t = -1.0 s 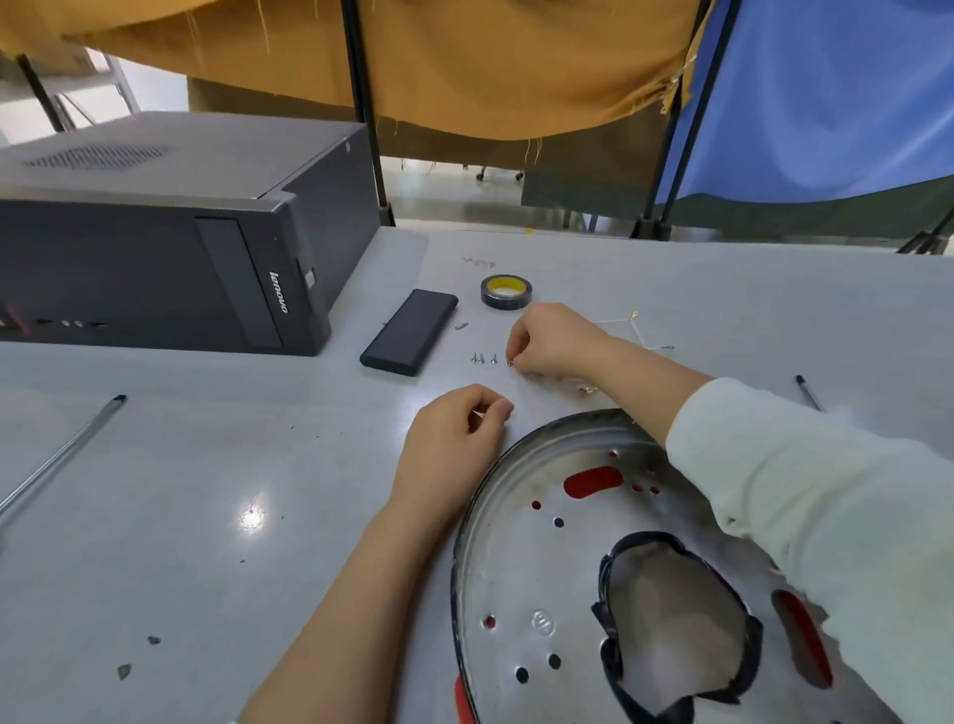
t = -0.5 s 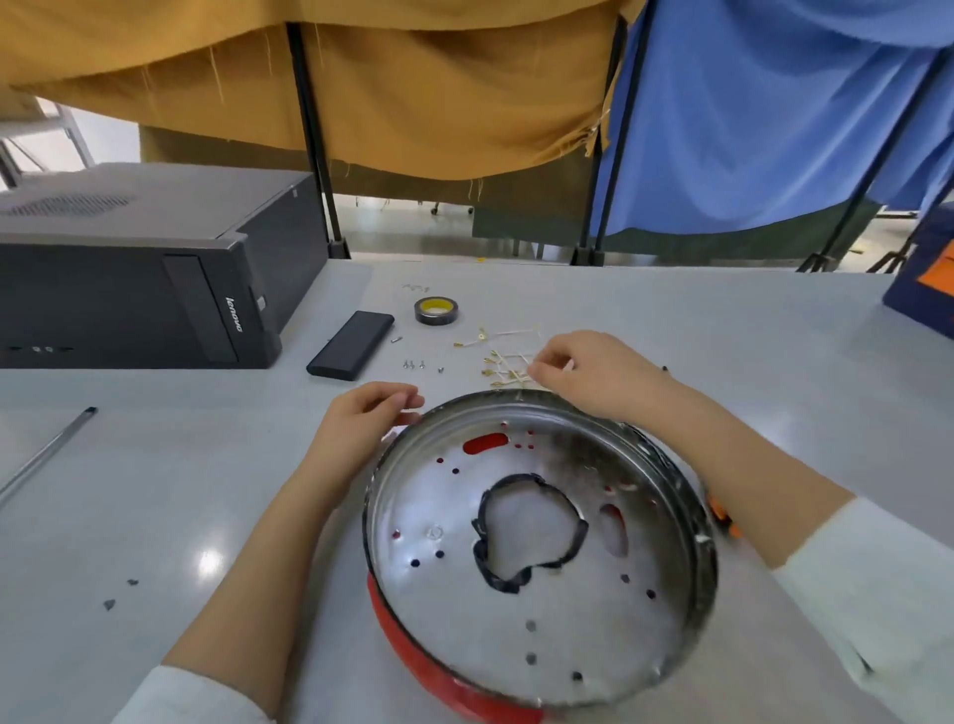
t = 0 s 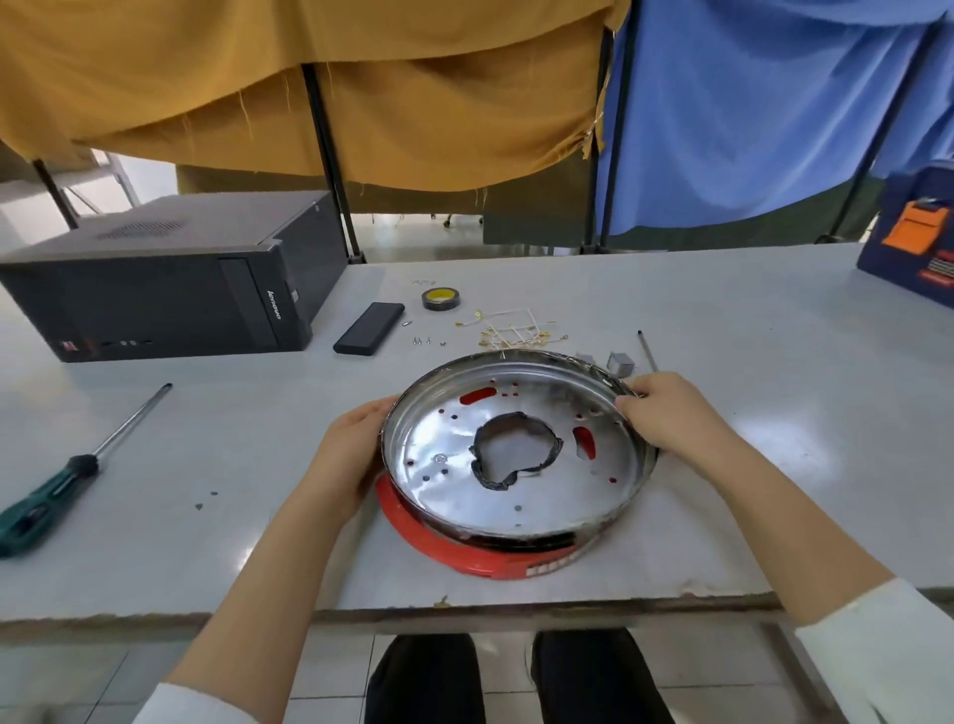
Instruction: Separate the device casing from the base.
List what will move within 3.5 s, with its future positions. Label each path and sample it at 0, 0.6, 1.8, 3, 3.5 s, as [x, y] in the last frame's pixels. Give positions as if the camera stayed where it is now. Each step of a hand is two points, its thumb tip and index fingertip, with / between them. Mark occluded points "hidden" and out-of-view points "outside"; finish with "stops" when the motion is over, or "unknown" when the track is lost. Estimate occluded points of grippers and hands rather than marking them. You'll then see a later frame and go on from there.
round metal casing with central hole: [517, 448] [590, 429] [571, 479] [594, 462] [592, 449]
red plastic ring base: [492, 500] [374, 473] [343, 443] stops
orange and black screwdriver: [653, 366] [653, 366] [667, 397] [652, 347] [652, 347]
left hand: [409, 415]/[425, 406] [294, 422]/[317, 387] [484, 457]/[471, 392] [467, 431]/[465, 381] [485, 411]/[466, 371]
right hand: [627, 402]/[623, 421] [691, 418]/[687, 436] [668, 379]/[693, 384] [649, 379]/[649, 383] [646, 367]/[644, 367]

